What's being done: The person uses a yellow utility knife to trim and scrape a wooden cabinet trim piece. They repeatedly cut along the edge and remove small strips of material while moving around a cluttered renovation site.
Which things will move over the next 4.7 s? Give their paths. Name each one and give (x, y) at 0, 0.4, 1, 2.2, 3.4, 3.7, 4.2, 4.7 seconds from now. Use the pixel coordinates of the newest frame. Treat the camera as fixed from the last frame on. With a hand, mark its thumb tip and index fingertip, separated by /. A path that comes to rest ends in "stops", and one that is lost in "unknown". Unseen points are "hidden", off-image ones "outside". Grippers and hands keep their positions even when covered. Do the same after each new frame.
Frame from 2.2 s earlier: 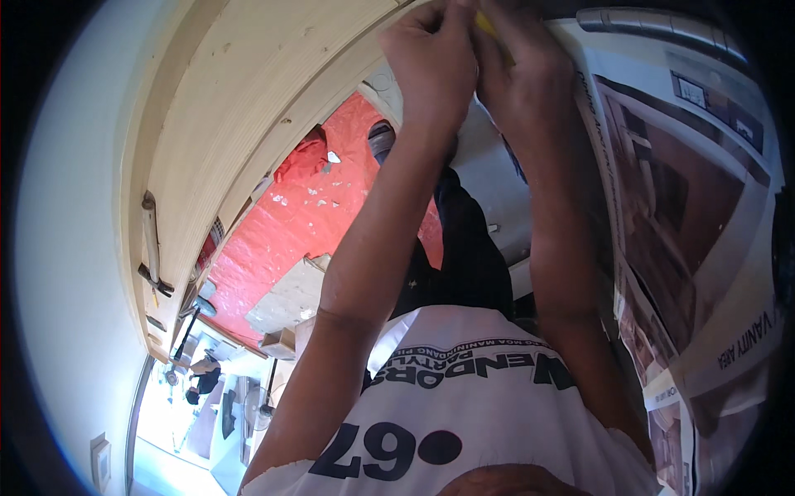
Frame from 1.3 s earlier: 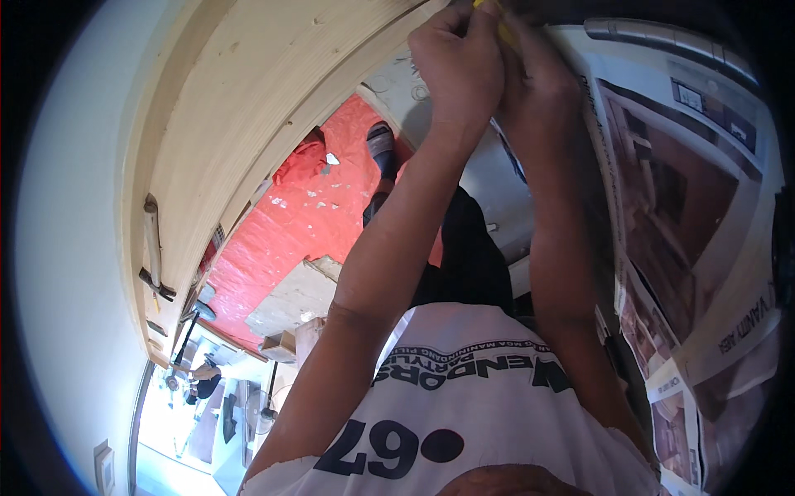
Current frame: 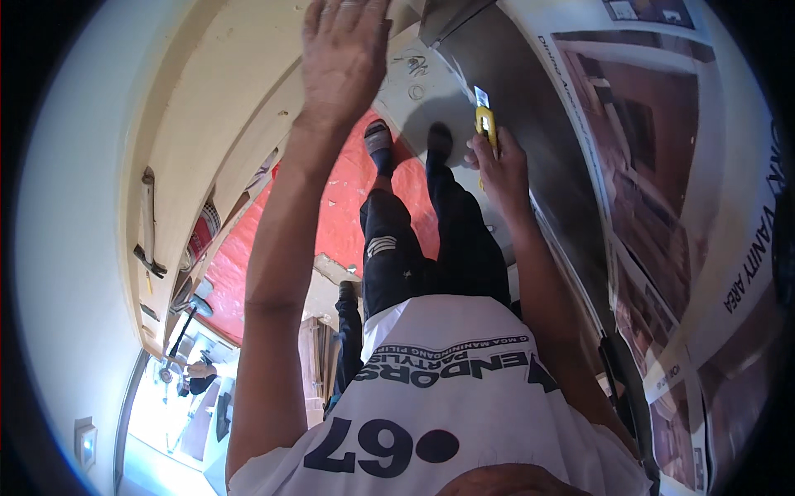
yellow utility knife: (486, 129) (469, 139) (436, 90) (408, 30) (400, 33) (391, 26) (394, 37) (382, 39)
left hand: (385, 23)/outside outside outside outside outside outside (317, 2)/outside (298, 11)/(300, 8)
right hand: (475, 136)/(475, 132) (462, 144)/(461, 144) (425, 101)/(426, 102) (405, 22)/(405, 49) (388, 33)/(388, 56) (383, 21)/(390, 44) (380, 35)/(386, 56) (369, 40)/(376, 61)

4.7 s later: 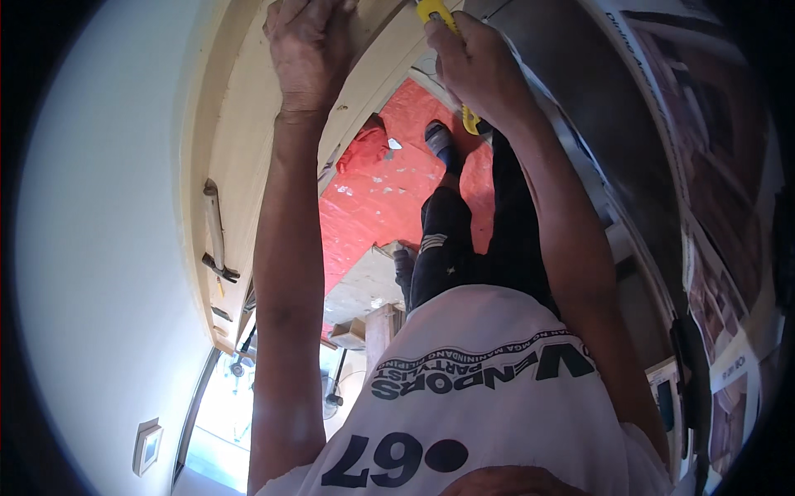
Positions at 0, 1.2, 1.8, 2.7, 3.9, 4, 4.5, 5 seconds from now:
yellow utility knife: (442, 24) (418, 29) (417, 44) (398, 46) (389, 66) (382, 60) (374, 69) (372, 83)
thin wood-colored trim strip: hidden (348, 12) (344, 19) (328, 35) (314, 54) (310, 55) (307, 63) (298, 73)
left hand: (344, 3)/outside (317, 26)/(315, 20) (302, 38)/(302, 33) (285, 59)/(284, 57) (264, 89)/(264, 84) (260, 92)/(260, 87) (254, 107)/(252, 106) (251, 122)/(248, 119)
right hand: (430, 25)/(440, 46) (411, 33)/(421, 52) (407, 44)/(422, 61) (390, 52)/(406, 66) (376, 70)/(394, 83) (371, 69)/(388, 81) (363, 83)/(381, 89) (363, 90)/(378, 93)

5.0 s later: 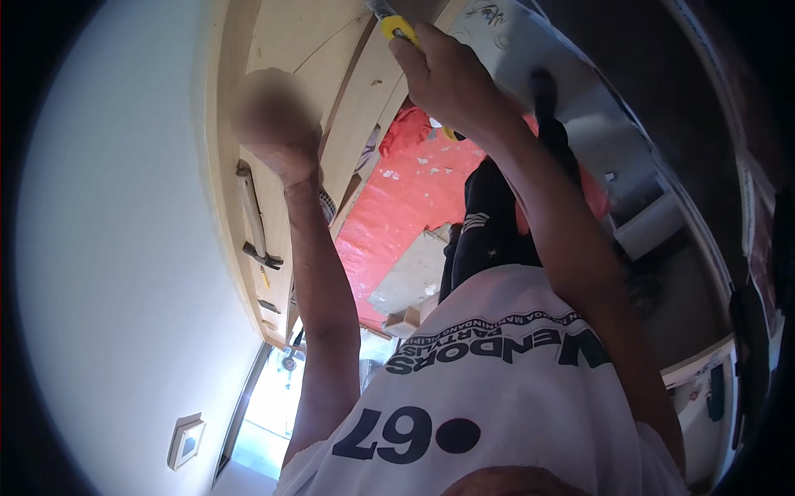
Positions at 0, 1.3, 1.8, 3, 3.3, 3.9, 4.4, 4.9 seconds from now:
yellow utility knife: (402, 35) (390, 49) (541, 102) (410, 40) (399, 46) (390, 51) (392, 57) (385, 59)
thin wood-colored trim strip: (323, 42) (317, 69) (299, 61) (344, 40) (318, 55) (310, 55) (309, 62) (304, 67)
left hand: (279, 95)/(276, 92) (270, 127)/(268, 123) (269, 126)/(259, 102) (342, 83)/(327, 72) (308, 86)/(306, 79) (292, 80)/(292, 76) (290, 89)/(291, 85) (284, 95)/(283, 92)
right hand: (393, 40)/(411, 47) (379, 59)/(399, 68) (535, 88)/(526, 107) (408, 48)/(423, 68) (392, 55)/(410, 72) (383, 60)/(404, 74) (380, 64)/(401, 74) (375, 71)/(394, 78)

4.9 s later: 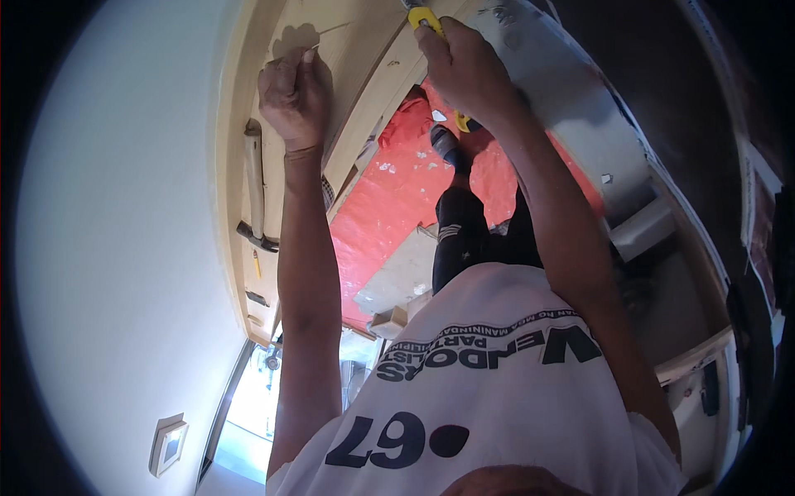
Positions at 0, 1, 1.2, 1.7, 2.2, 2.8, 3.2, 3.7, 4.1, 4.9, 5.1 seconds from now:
yellow utility knife: (427, 26) (422, 47) (420, 41) (414, 44) (413, 59) (403, 60) (398, 67) (398, 83) (390, 91) (379, 96) (381, 113)
thin wood-colored trim strip: (335, 29) (337, 44) (336, 44) (331, 48) (322, 67) (315, 77) (315, 86) (313, 97) (313, 110) (309, 127) (307, 132)
left hand: (309, 56)/(308, 52) (293, 80)/(294, 77) (291, 82)/(293, 78) (285, 87)/(287, 83) (281, 107)/(280, 102) (273, 120)/(273, 114) (272, 133)/(270, 127) (270, 145)/(267, 140) (270, 164)/(269, 161) (269, 186)/(269, 183) (269, 194)/(269, 191)
right hand: (419, 35)/(431, 47) (411, 53)/(427, 65) (410, 49)/(426, 63) (410, 50)/(424, 67) (404, 64)/(419, 78) (396, 70)/(411, 83) (390, 79)/(404, 89) (388, 93)/(401, 98) (380, 101)/(393, 106) (370, 108)/(384, 110) (371, 122)/(386, 125)

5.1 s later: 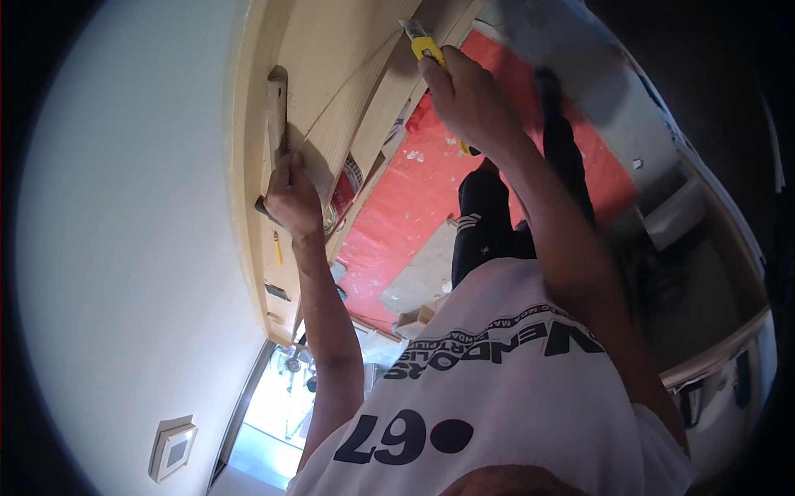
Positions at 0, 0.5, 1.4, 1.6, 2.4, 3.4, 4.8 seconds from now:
yellow utility knife: (430, 55) (471, 32) (491, 57) (478, 72) (426, 49) (423, 51) (413, 72)
thin wood-colored trim strip: (340, 87) (341, 94) (386, 34) (441, 47) (323, 73) (323, 88) (316, 116)
left hand: (293, 158)/(294, 155) (295, 165)/(294, 163) (314, 120)/(291, 110) (377, 76)/(342, 67) (311, 90)/(311, 85) (308, 108)/(310, 103) (300, 139)/(301, 134)
right hand: (421, 61)/(434, 70) (454, 39)/(462, 50) (475, 53)/(472, 64) (455, 75)/(459, 81) (423, 60)/(436, 70) (414, 64)/(427, 76) (401, 83)/(416, 93)

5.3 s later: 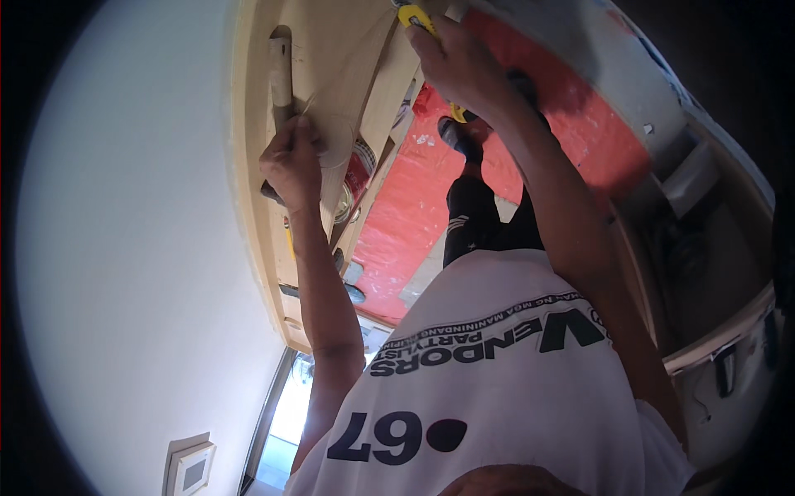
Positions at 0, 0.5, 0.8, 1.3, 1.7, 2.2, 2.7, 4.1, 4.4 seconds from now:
yellow utility knife: (419, 24) (413, 38) (411, 37) (412, 59) (407, 60) (399, 64) (400, 77) (295, 133) (295, 152)
thin wood-colored trim strip: (320, 93) (318, 106) (320, 111) (319, 125) (318, 131) (315, 146) (316, 152) hidden hidden
left hand: (303, 121)/(306, 119) (302, 141)/(303, 137) (301, 147)/(304, 145) (302, 163)/(306, 162) (301, 172)/(305, 170) (298, 186)/(300, 185) (298, 196)/(301, 193) (443, 271)/(439, 266) (416, 279)/(412, 274)
right hand: (411, 36)/(426, 50) (406, 48)/(422, 63) (404, 51)/(419, 65) (402, 67)/(419, 80) (397, 69)/(414, 79) (391, 80)/(407, 85) (391, 90)/(407, 97) (294, 123)/(290, 120) (300, 144)/(292, 137)

